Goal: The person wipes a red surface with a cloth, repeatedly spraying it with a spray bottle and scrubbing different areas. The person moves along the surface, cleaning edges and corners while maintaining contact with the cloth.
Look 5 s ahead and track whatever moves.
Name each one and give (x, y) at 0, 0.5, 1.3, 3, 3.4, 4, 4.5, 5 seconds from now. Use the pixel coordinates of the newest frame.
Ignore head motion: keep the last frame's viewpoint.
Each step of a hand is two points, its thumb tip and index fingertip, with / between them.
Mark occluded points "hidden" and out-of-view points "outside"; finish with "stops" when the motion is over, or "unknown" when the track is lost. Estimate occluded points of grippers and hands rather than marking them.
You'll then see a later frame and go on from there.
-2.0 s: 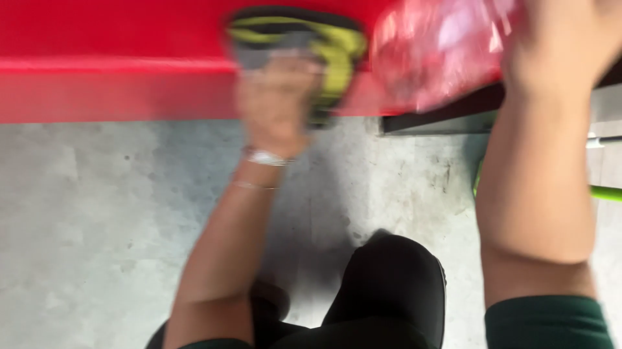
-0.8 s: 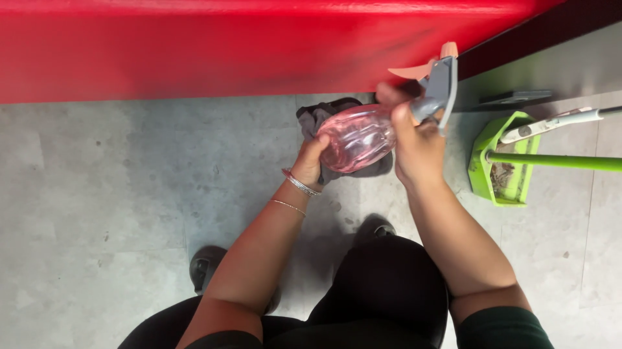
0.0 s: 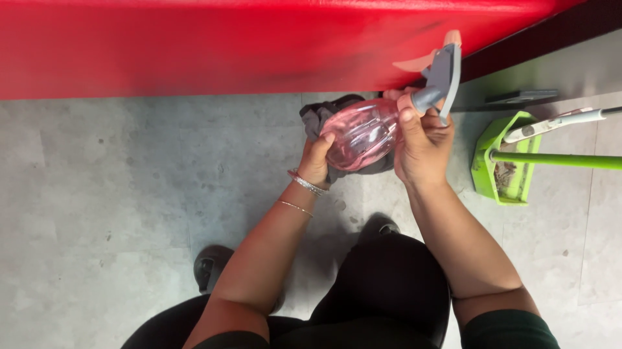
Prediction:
gray and yellow cloth: (330, 126) (331, 133) (290, 117) (365, 88) (170, 73) (359, 89) (288, 59) (407, 46)
pink spray bottle: (377, 126) (366, 164) (387, 177) hidden outside outside outside outside
left hand: (330, 134)/(345, 119) (330, 140)/(348, 138) (296, 125)/(292, 116) (383, 106)/(402, 82) (178, 59)/(125, 59) (370, 110)/(385, 79) (339, 90)/(311, 57) (387, 100)/(405, 77)
right hand: (402, 114)/(409, 98) (361, 163)/(362, 114) (383, 164)/(374, 132) unknown

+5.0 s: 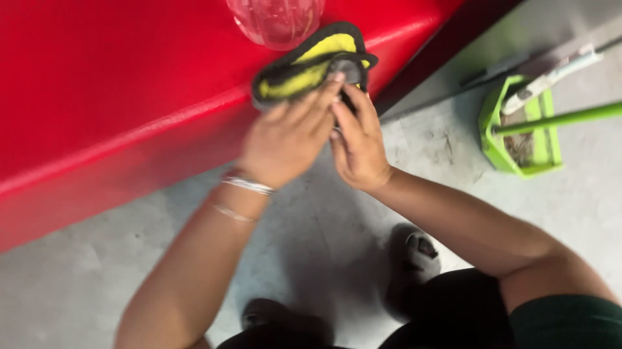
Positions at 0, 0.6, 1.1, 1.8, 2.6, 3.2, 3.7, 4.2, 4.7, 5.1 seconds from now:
gray and yellow cloth: (316, 68) (333, 61) (376, 48) (368, 58) (362, 112) (369, 83) (377, 87) (373, 110) (357, 117) (343, 89)
left hand: (320, 120)/(325, 95) (329, 118)/(339, 90) (316, 78)/(323, 62) (321, 88)/(321, 62) (330, 93)/(329, 60) (329, 95)/(327, 50) (329, 112)/(322, 67) (339, 102)/(341, 58) (324, 98)/(333, 55) (334, 109)/(336, 52)
right hand: (333, 135)/(337, 99) (306, 90)/(346, 72) (324, 65)/(402, 37) (327, 74)/(395, 47) (341, 107)/(356, 94) (360, 78)/(383, 72) (339, 94)/(394, 68) (354, 108)/(367, 96) (353, 106)/(336, 89) (273, 127)/(284, 101)

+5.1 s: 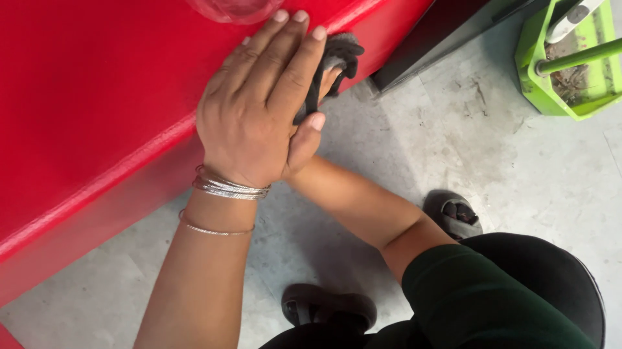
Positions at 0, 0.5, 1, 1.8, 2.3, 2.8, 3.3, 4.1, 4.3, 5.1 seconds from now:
gray and yellow cloth: (335, 63) (345, 87) (348, 87) (374, 35) (365, 69) (364, 77) (326, 31) (235, 95) (331, 26) (265, 95)
left hand: (323, 105)/(314, 31) (305, 89)/(312, 35) (316, 81)/(307, 36) (305, 104)/(290, 36) (308, 94)/(291, 37) (302, 95)/(285, 34) (284, 90)/(267, 30) (184, 141)/(146, 106) (174, 153)/(140, 103) (149, 143)/(122, 110)
right hand: (265, 122)/(272, 89) (294, 128)/(303, 106) (294, 81)/(301, 58) (319, 59)/(339, 18) (333, 76)/(348, 52) (365, 66)/(349, 59) (261, 65)/(322, 33) (229, 131)/(218, 122) (293, 75)/(347, 21) (263, 109)/(253, 107)

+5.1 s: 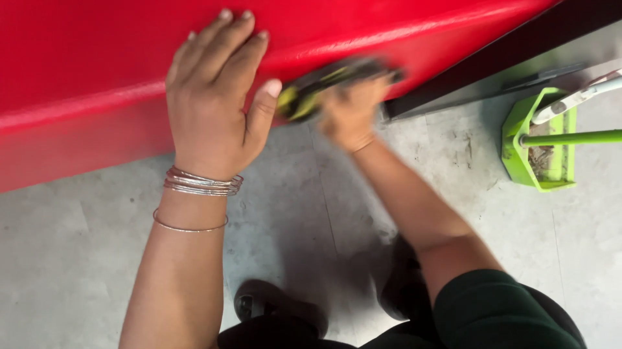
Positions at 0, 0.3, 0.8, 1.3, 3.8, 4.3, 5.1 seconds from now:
gray and yellow cloth: (335, 83) (356, 51) (317, 112) (336, 52) (354, 99) (325, 109) (293, 103)
left hand: (274, 80)/(262, 39) (284, 79)/(280, 30) (276, 82)/(273, 31) (217, 51)/(266, 16) (259, 87)/(250, 53) (262, 129)/(250, 104) (281, 149)/(250, 122)
right hand: (325, 96)/(323, 90) (303, 91)/(314, 62) (295, 124)/(274, 114) (311, 90)/(292, 77) (338, 126)/(320, 116) (324, 124)/(302, 118) (283, 129)/(259, 119)

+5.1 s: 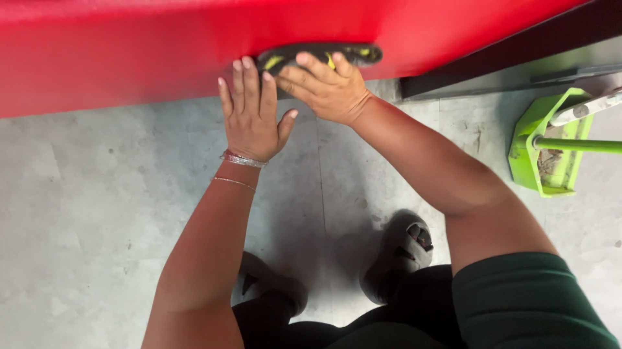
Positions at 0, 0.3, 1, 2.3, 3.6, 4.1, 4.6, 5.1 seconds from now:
gray and yellow cloth: (316, 58) (311, 78) (332, 84) (370, 83) (358, 85) (406, 46) (388, 60) (375, 85)
left hand: (294, 108)/(268, 70) (283, 122)/(270, 87) (299, 123)/(276, 83) (320, 128)/(302, 90) (341, 135)/(328, 98) (382, 120)/(372, 65) (374, 122)/(371, 75) (357, 141)/(350, 99)
right hand: (299, 85)/(277, 70) (308, 97)/(287, 86) (337, 106)/(319, 93) (371, 101)/(346, 88) (355, 99)/(334, 89) (386, 70)/(372, 57) (363, 76)/(351, 65) (375, 102)/(351, 90)

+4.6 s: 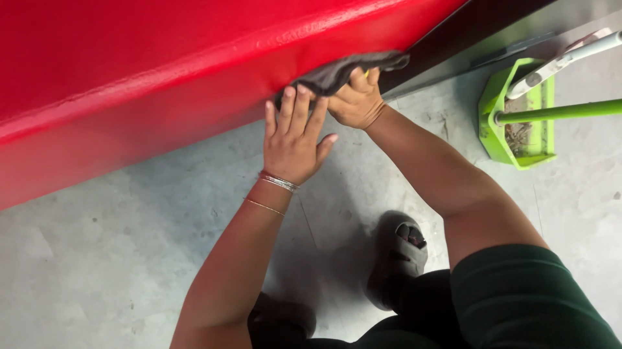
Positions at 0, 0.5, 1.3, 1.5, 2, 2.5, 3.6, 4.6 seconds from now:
gray and yellow cloth: (340, 74) (342, 95) (401, 42) (385, 66) (363, 94) (329, 108) (262, 124) (245, 92)
left hand: (338, 135)/(323, 93) (331, 154)/(315, 117) (394, 153)/(381, 89) (366, 151)/(354, 98) (347, 154)/(333, 113) (320, 157)/(296, 117) (247, 162)/(222, 140) (165, 137)/(177, 121)
right hand: (322, 93)/(307, 86) (346, 111)/(321, 106) (358, 49)/(412, 8) (357, 59)/(362, 53) (364, 94)/(347, 101) (334, 100)/(308, 94) (285, 108)/(262, 105) (253, 103)/(228, 96)

